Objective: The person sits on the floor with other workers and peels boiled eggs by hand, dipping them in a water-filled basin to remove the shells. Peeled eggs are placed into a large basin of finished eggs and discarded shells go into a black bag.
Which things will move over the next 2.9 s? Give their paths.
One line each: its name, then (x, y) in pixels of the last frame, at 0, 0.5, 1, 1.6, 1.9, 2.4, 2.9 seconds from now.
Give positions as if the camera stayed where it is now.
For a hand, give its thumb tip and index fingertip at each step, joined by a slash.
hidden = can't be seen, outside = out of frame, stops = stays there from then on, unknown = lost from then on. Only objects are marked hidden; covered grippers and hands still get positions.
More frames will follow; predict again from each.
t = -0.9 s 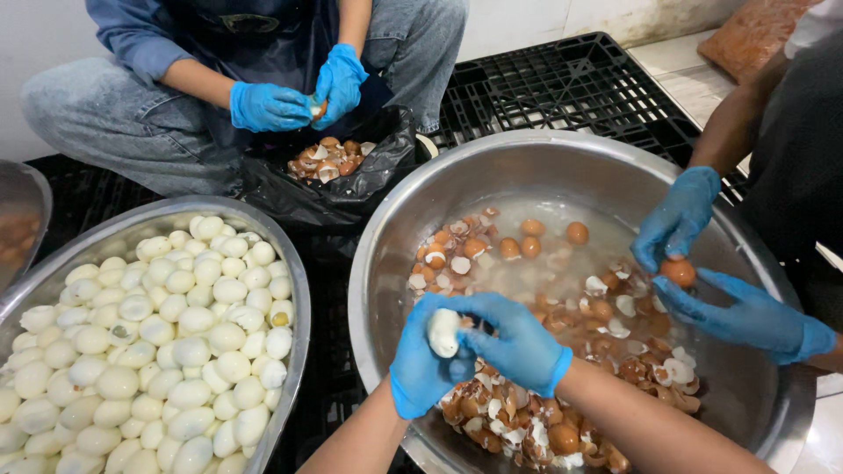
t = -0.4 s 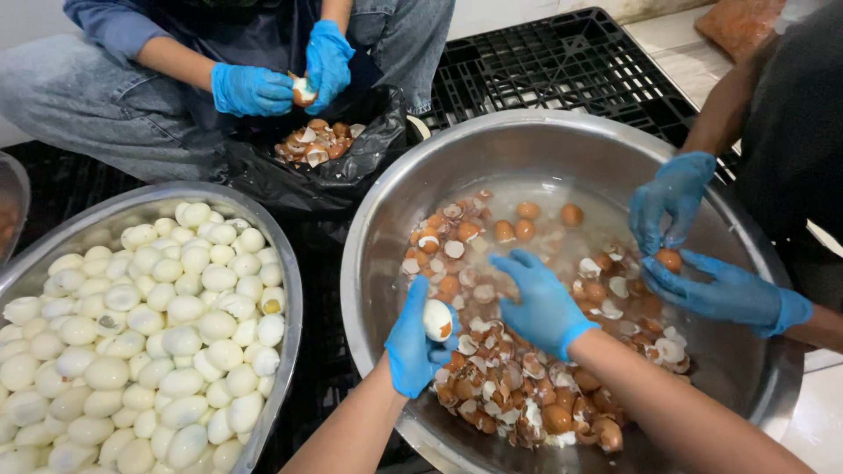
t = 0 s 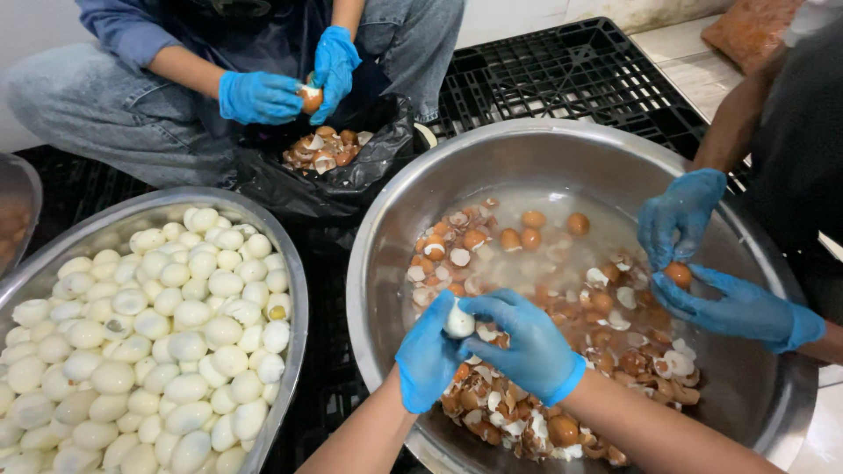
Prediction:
white boiled egg: (458, 320) (456, 320) (461, 315) (475, 331) (511, 271) (530, 256) (451, 285)
left hand: (442, 291)/(475, 300) (440, 297)/(468, 317) (446, 299)/(466, 310) (454, 308)/(484, 343) (501, 379)/(485, 363) (494, 372)/(472, 368) (501, 379)/(473, 374)
right hand: (470, 345)/(468, 306) (492, 317)/(478, 301) (480, 327)/(483, 318) (470, 336)/(455, 307) (495, 265)/(489, 267) (511, 242)/(505, 251) (445, 250)/(420, 281)

